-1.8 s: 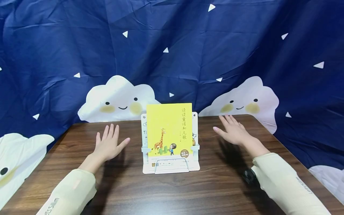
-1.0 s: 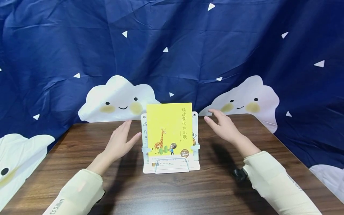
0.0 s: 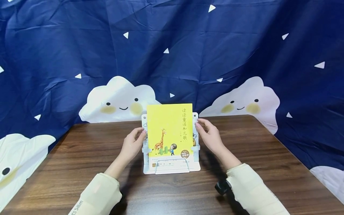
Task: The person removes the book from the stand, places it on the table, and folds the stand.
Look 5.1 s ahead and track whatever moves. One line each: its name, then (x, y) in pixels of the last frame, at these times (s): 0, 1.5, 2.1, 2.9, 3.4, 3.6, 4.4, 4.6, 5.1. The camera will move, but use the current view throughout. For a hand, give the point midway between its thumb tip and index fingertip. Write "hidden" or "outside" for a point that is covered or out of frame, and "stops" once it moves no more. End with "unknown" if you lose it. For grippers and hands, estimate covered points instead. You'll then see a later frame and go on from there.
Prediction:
yellow children's book: (170, 136) (170, 136) (170, 136) (169, 132) (171, 121) (172, 117) (180, 110) (186, 111) (204, 118)
left hand: (149, 130) (153, 137) (153, 136) (152, 133) (151, 125) (152, 122) (159, 114) (164, 113) (180, 118)
right hand: (200, 122) (196, 131) (196, 131) (195, 125) (197, 118) (199, 114) (210, 106) (217, 106) (234, 111)

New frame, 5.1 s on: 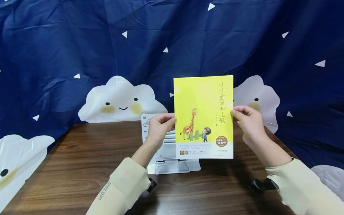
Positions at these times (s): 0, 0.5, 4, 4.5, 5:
yellow children's book: (204, 118) (217, 127) (235, 159) stops
left hand: (180, 118) (194, 125) (218, 159) (218, 159) (219, 156)
right hand: (234, 110) (247, 118) unknown

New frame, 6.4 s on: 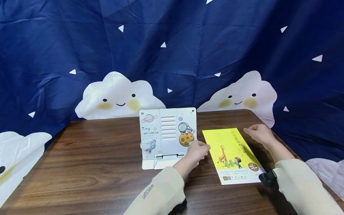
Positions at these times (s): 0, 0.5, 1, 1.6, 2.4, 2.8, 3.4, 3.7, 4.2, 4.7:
left hand: (213, 148) (202, 141) (184, 129) (163, 126) (142, 128) (139, 131) (145, 133) (147, 134) (147, 135) (146, 137)
right hand: (250, 131) (237, 124) (227, 123) (215, 124) (205, 125) (203, 127) (199, 130) stops

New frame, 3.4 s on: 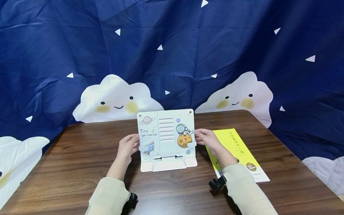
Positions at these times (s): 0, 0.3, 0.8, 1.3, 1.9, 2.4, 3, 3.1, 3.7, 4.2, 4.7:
white folding book stand: (167, 140) (166, 140) (167, 140) (166, 140) (165, 140) (165, 141) (164, 143) (164, 144) (163, 146) (163, 148) (164, 149)
left hand: (143, 135) (145, 136) (145, 137) (145, 139) (144, 142) (145, 146) (146, 152) (147, 153) (149, 161) (153, 167) (158, 171)
right hand: (197, 131) (197, 133) (196, 134) (195, 133) (194, 130) (192, 128) (190, 127) (189, 127) (185, 126) (181, 126) (177, 126)

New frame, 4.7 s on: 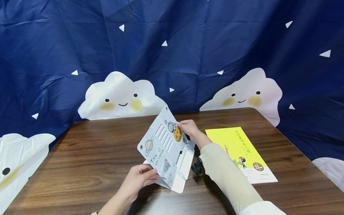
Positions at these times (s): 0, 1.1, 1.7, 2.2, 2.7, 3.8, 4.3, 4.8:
left hand: (162, 170) (171, 168) (176, 167) (177, 167) (173, 168) (160, 150) (168, 151) (168, 151)
right hand: (181, 124) (175, 122) (173, 122) (173, 122) (179, 117) (177, 152) (172, 160) (173, 159)

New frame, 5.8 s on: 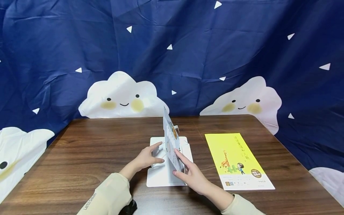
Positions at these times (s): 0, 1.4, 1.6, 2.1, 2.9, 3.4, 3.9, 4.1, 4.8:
white folding book stand: (173, 151) (179, 151) (180, 151) (181, 151) (180, 151) (180, 151) (179, 151) (178, 151) (175, 151)
left hand: (167, 151) (169, 152) (170, 153) (171, 156) (172, 157) (172, 157) (171, 157) (171, 156) (170, 152)
right hand: (177, 160) (188, 158) (189, 158) (189, 159) (189, 158) (189, 158) (188, 158) (187, 159) (183, 159)

